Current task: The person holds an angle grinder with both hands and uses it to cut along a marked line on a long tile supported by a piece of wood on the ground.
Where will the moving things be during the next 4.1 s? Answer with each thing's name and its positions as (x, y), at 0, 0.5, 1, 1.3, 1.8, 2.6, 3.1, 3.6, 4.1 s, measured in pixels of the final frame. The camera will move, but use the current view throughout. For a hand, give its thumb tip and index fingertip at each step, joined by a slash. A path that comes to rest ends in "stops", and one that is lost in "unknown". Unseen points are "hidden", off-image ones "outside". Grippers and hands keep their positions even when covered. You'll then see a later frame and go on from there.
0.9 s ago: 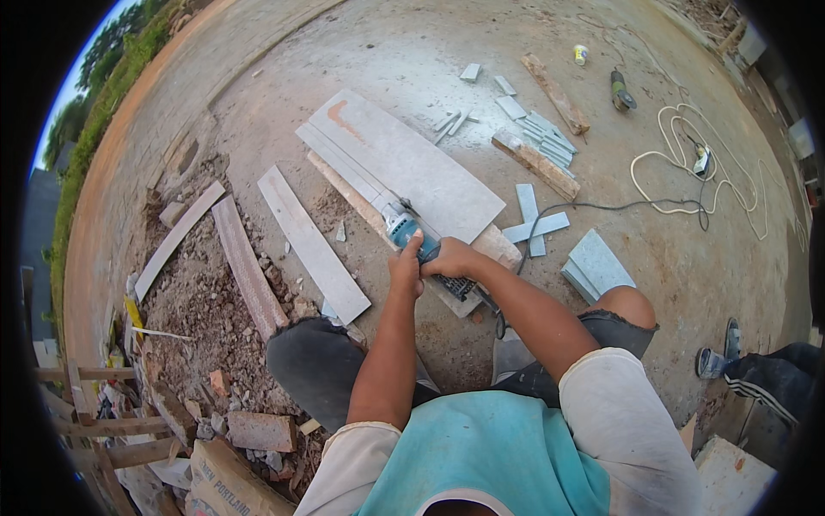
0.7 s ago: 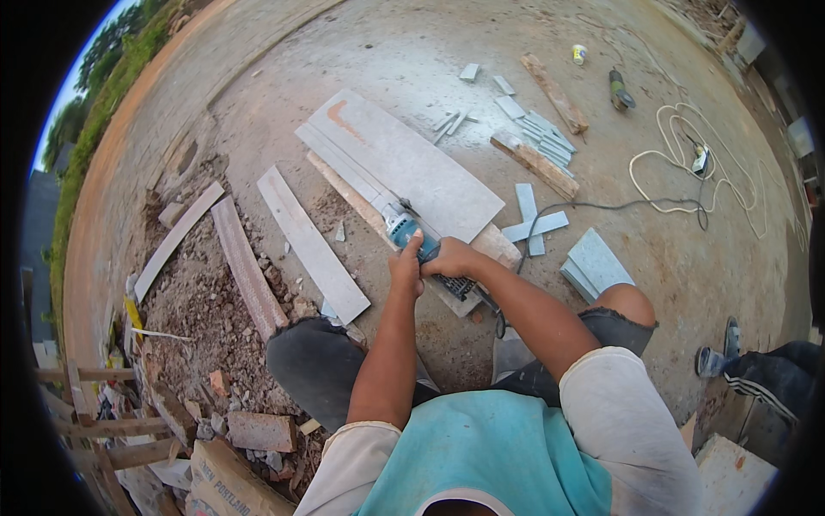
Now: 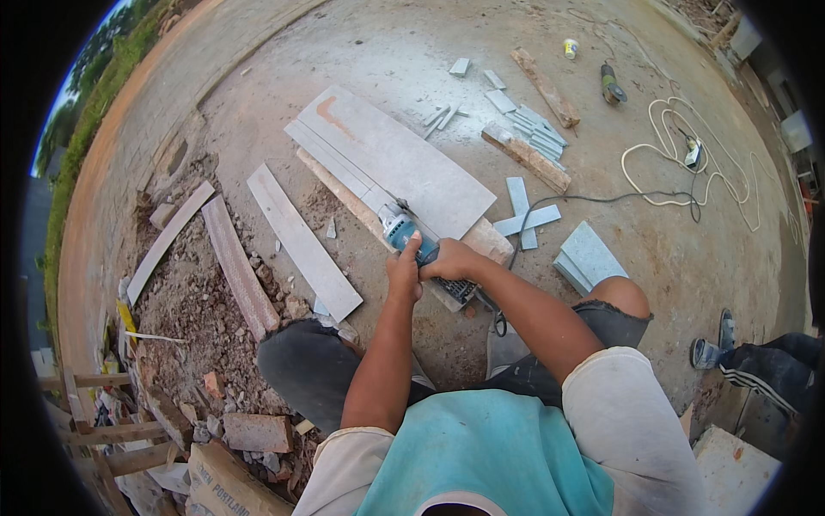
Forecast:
blue angle grinder: (410, 239) (409, 239) (410, 239) (413, 241) (415, 242) (420, 246) (419, 248) (420, 249) (425, 252)
left hand: (415, 234)/(419, 240) (416, 234)/(419, 240) (415, 234)/(419, 240) (419, 236)/(422, 243) (420, 238)/(423, 244) (425, 241)/(428, 248) (426, 242)/(429, 249) (428, 243)/(431, 250) (432, 249)/(435, 253)
right hand: (424, 279)/(440, 266) (424, 278)/(439, 267) (423, 278)/(439, 266) (427, 281)/(443, 266) (429, 282)/(443, 271) (433, 285)/(447, 272) (434, 288)/(446, 276) (435, 289)/(445, 278) (439, 295)/(450, 284)

